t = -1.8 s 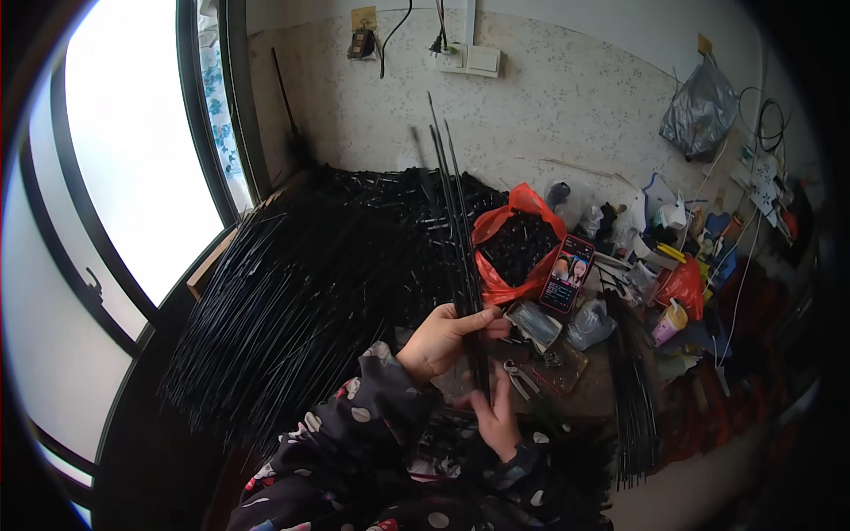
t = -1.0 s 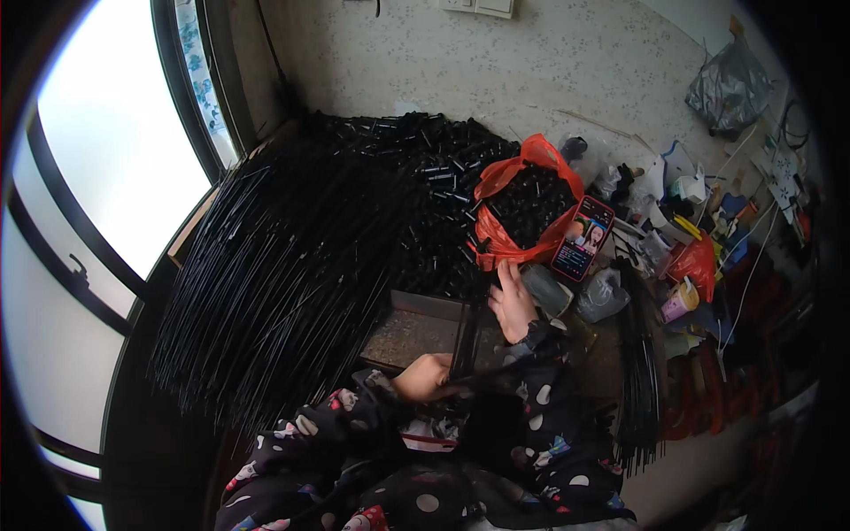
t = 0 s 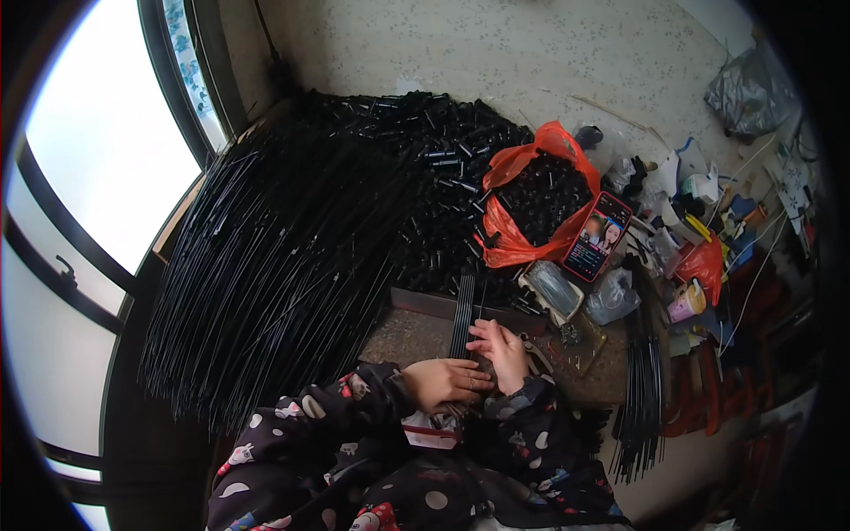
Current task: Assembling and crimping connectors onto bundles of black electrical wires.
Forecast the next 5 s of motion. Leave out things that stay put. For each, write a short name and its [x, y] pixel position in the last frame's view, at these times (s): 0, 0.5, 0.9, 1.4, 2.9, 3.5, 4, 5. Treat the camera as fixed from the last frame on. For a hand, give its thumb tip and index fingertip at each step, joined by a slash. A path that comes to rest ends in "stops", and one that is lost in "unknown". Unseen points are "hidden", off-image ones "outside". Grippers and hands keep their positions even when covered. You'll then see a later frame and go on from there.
bundle of thin black rods: [460, 339] [464, 347] [464, 326] [476, 318] [464, 329] [458, 327] [454, 344] [453, 344]
thin silver wire: hidden hidden hidden hidden [475, 374] hidden hidden [428, 478]
left hand: [459, 408]/[481, 398] [470, 402]/[483, 384] [501, 409]/[520, 391] [503, 393]/[523, 376] [483, 398]/[492, 361] [443, 406]/[465, 353] [438, 427]/[459, 370] [439, 418]/[460, 370]
right hand: [497, 319]/[483, 319] [477, 400]/[476, 379] [498, 361]/[484, 329] [545, 292]/[547, 290] [507, 398]/[494, 372] [459, 463]/[440, 451] [550, 291]/[551, 288] [488, 308]/[482, 304]

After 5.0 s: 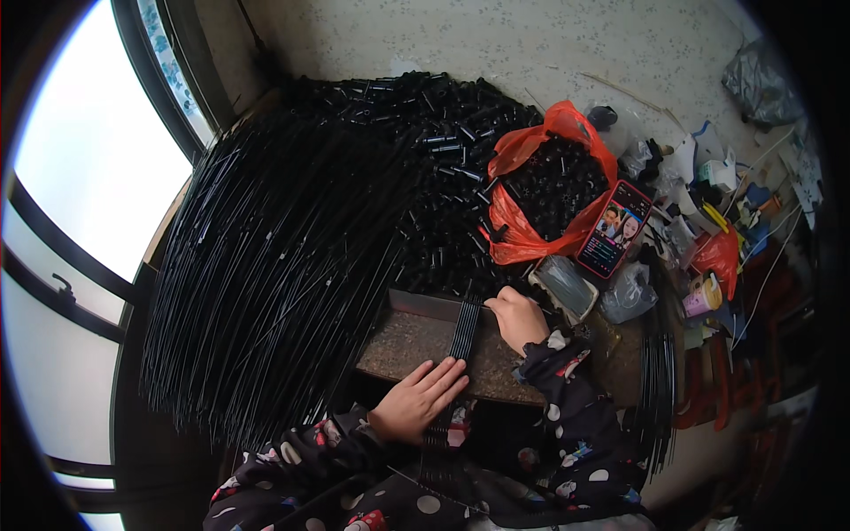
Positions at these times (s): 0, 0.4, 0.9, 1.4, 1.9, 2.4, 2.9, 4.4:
thin silver wire: [432, 489] [438, 481] [445, 471] [463, 453] [460, 458] [457, 462] [454, 469] hidden
right hand: [498, 307]/[491, 303] [489, 306]/[490, 300] [515, 313]/[507, 308] [493, 304]/[495, 285] [570, 289]/[572, 288] [521, 314]/[514, 309] [525, 317]/[519, 311] [489, 365]/[474, 326]

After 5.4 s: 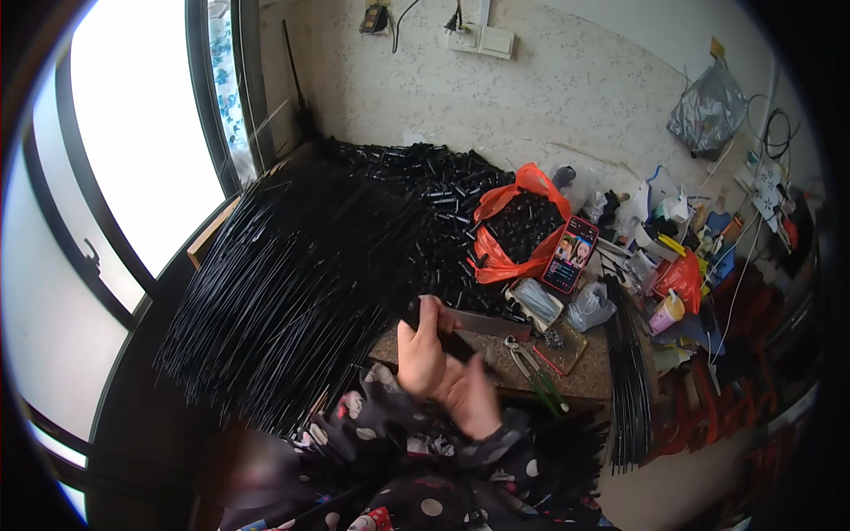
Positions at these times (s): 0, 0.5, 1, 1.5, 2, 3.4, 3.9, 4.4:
bundle of thin black rods: [449, 341] [531, 344] [468, 409] [465, 406] [455, 410] [466, 421] [447, 432] [441, 432]
black plastic connector: hidden hidden hidden hidden [457, 296] [449, 320] [416, 334] [442, 379]
black plastic sleeve connector: hidden hidden hidden hidden hidden hidden [399, 329] [408, 372]
thin silver wire: hidden hidden hidden hidden hidden hidden [442, 391] [461, 387]
left hand: [427, 303]/[441, 319] [507, 360]/[505, 314] [473, 283]/[499, 277] [443, 204]/[445, 195] [457, 298]/[464, 290] [448, 327]/[441, 318] [431, 337]/[428, 334] [433, 385]/[440, 375]
right hand: [477, 357]/[443, 358] [529, 342]/[513, 335] [474, 382]/[464, 377] [479, 373]/[473, 373] [467, 373]/[458, 372] [477, 386]/[473, 384] [456, 391]/[455, 388] [454, 392]/[460, 386]

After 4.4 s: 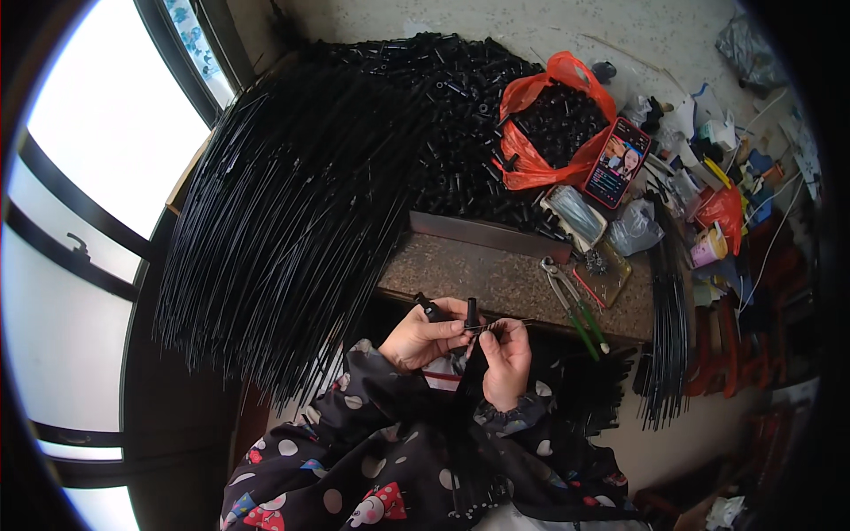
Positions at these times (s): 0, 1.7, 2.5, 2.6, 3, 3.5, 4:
black plastic connector: [471, 316] [467, 317] [474, 314] [471, 317] [467, 327] [462, 335] hidden
black plastic sleeve connector: [430, 308] [423, 323] [443, 327] [430, 320] [427, 325] [426, 323] [476, 289]
thin silver wire: [494, 327] [471, 326] [478, 322] [476, 324] [468, 333] [465, 342] hidden
left hand: [461, 325]/[470, 311] [460, 336]/[463, 313] [469, 332]/[470, 314] [467, 333]/[471, 317] [460, 341]/[464, 327] [446, 349]/[458, 335] [482, 308]/[491, 284]
right hand: [486, 333]/[494, 324] [477, 331]/[483, 322] [485, 326]/[483, 322] [481, 327]/[478, 324] [475, 336]/[464, 329] [468, 348]/[453, 346] [477, 342]/[471, 338]

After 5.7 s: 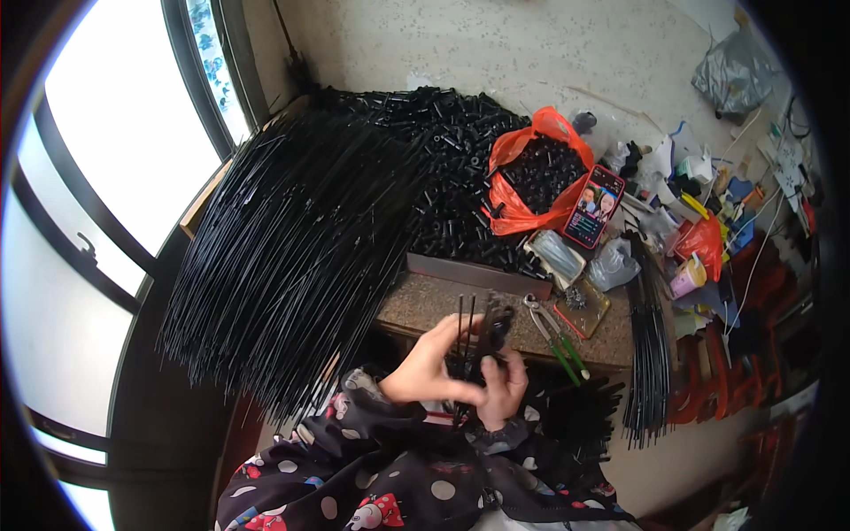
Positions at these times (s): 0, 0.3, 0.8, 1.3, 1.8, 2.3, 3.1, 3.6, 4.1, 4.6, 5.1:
bundle of thin black rods: [473, 372] [449, 373] [451, 368] [452, 354] [470, 350] [420, 327] [417, 300] [422, 304] [413, 294] [424, 295] [429, 296]
green-handled pliers: [554, 336] [554, 336] [554, 336] [554, 336] [554, 336] [554, 336] [507, 358] [504, 372] [505, 364] [492, 386] [482, 385]
black plastic sleeve connector: [497, 331] [473, 348] [465, 328] [458, 333] [482, 339] [431, 316] [431, 283] [435, 291] [430, 281] [437, 290] [436, 297]
thin silver wire: hidden hidden hidden [473, 355] [486, 369] [462, 354] hidden hidden hidden hidden [457, 331]
left hand: [481, 390]/[482, 322] [467, 374]/[467, 350] [470, 374]/[467, 331] [470, 366]/[474, 344] [481, 366]/[499, 347] [475, 355]/[474, 336] [477, 367]/[461, 260] [478, 382]/[465, 282] [466, 376]/[465, 293] [478, 369]/[469, 300] [488, 349]/[475, 311]
right hand: [488, 358]/[493, 346] [463, 383]/[464, 371] [463, 358]/[478, 349] [464, 358]/[479, 341] [480, 364]/[503, 327] [539, 376]/[550, 361] [535, 407]/[546, 396] [513, 394]/[525, 357] [523, 407]/[522, 386] [489, 419]/[486, 405] [468, 430]/[463, 422]

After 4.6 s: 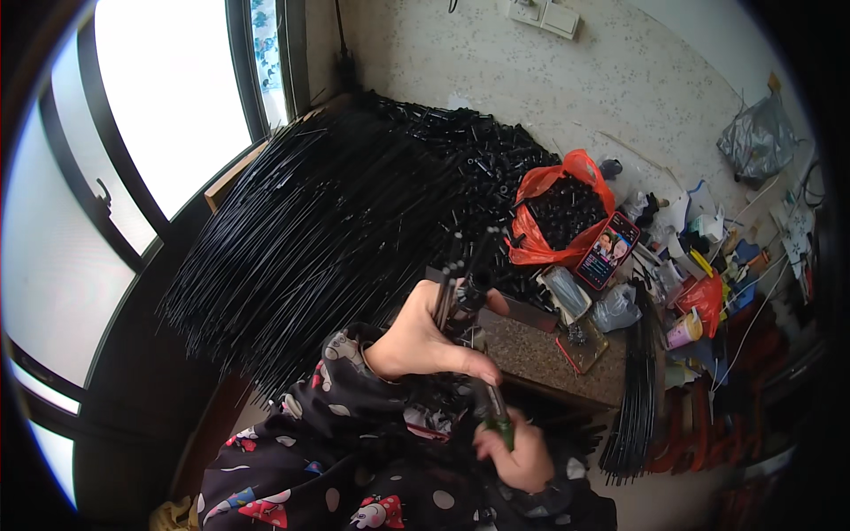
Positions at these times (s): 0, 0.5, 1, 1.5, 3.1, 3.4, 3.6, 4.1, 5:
bundle of thin black rods: [456, 305] [458, 307] [466, 317] [443, 321] [471, 310] [447, 299] [452, 305] [461, 320] [471, 319]
green-handled pliers: [493, 402] [483, 401] [498, 396] [516, 377] [490, 399] [485, 399] [490, 386] [499, 398] [496, 400]
black plastic sleeve connector: [467, 303] [464, 309] [480, 303] [456, 308] [488, 302] [465, 296] [467, 301] [478, 321] [492, 314]
left hand: [496, 381]/[495, 316] [506, 364]/[498, 327] [497, 353]/[486, 304] [456, 355]/[460, 339] [491, 337]/[493, 322] [482, 323]/[480, 322] [491, 339]/[482, 328] [502, 392]/[493, 328] [502, 388]/[496, 323]
right hand: [487, 433]/[486, 420] [466, 441]/[461, 433] [488, 427]/[491, 408] [543, 420]/[554, 405] [480, 451]/[467, 433] [497, 432]/[493, 423] [499, 416]/[515, 384] [496, 426]/[511, 390] [481, 446]/[482, 412]

